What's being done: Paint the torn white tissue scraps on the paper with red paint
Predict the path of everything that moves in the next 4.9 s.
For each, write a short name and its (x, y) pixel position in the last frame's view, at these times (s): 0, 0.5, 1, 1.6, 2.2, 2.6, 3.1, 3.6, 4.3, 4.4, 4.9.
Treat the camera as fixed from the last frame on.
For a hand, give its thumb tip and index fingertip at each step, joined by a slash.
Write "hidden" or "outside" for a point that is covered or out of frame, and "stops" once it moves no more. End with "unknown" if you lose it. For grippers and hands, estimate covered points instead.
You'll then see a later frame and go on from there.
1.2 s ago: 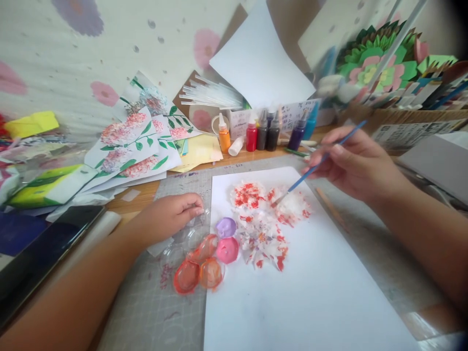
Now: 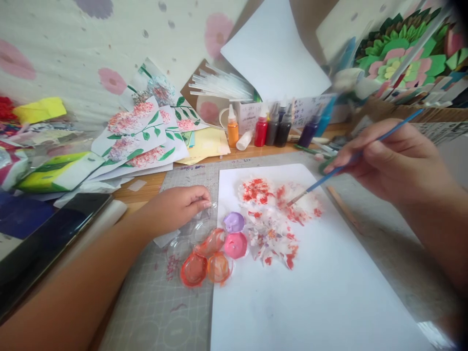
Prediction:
blue paintbrush: (352, 159) (357, 152) (355, 153) (341, 166) (364, 147) (364, 155) (392, 145) (383, 153) (398, 138) (356, 158) (363, 159)
right hand: (369, 147)/(365, 145) (373, 132)/(362, 127) (373, 133)/(361, 131) (362, 147)/(347, 144) (378, 131)/(368, 128) (380, 142)/(368, 144) (418, 127)/(392, 140) (407, 137)/(384, 149) (407, 132)/(386, 141) (387, 144)/(367, 154) (416, 140)/(385, 144)

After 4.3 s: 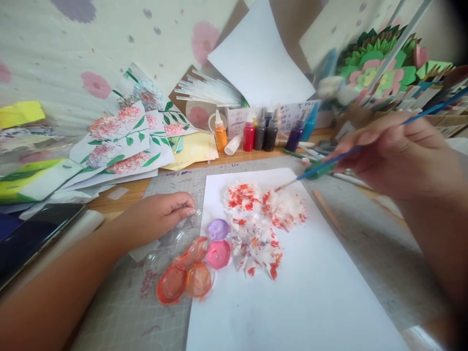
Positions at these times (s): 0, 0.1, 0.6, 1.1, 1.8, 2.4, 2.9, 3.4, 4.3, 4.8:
blue paintbrush: (369, 144) (332, 164) (337, 165) hidden (235, 232) (233, 274) (232, 218) (326, 158) stops
right hand: (377, 139)/(359, 147) (360, 150)/(343, 160) (383, 147)/(355, 151) unknown

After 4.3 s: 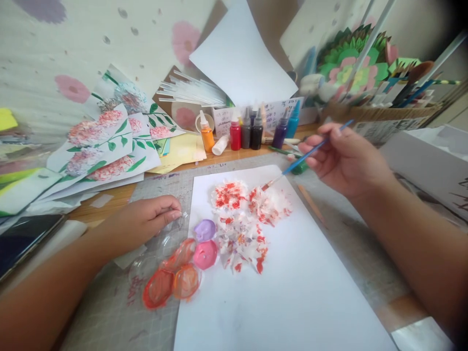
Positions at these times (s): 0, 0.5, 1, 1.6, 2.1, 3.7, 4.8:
blue paintbrush: (307, 155) (307, 154) (298, 159) (359, 128) (401, 137) (289, 281) hidden
right hand: (326, 131)/(322, 133) (326, 130)/(321, 130) (316, 136)/(309, 140) (354, 118)/(344, 129) (395, 135)/(372, 140) (287, 286)/(289, 280) unknown

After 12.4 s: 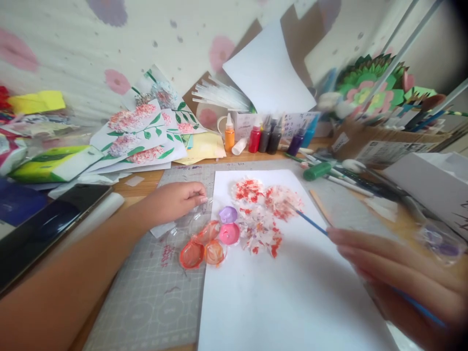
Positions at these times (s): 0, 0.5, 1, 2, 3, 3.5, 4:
blue paintbrush: hidden (293, 168) (246, 199) (233, 225) (239, 216) (236, 212) hidden

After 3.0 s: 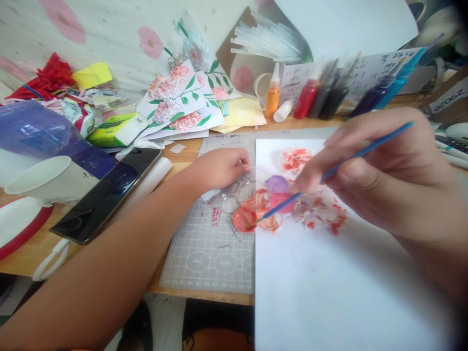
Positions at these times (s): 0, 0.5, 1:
blue paintbrush: (329, 175) (315, 173) hidden
right hand: (338, 170)/(340, 149) (331, 161)/(324, 126) unknown

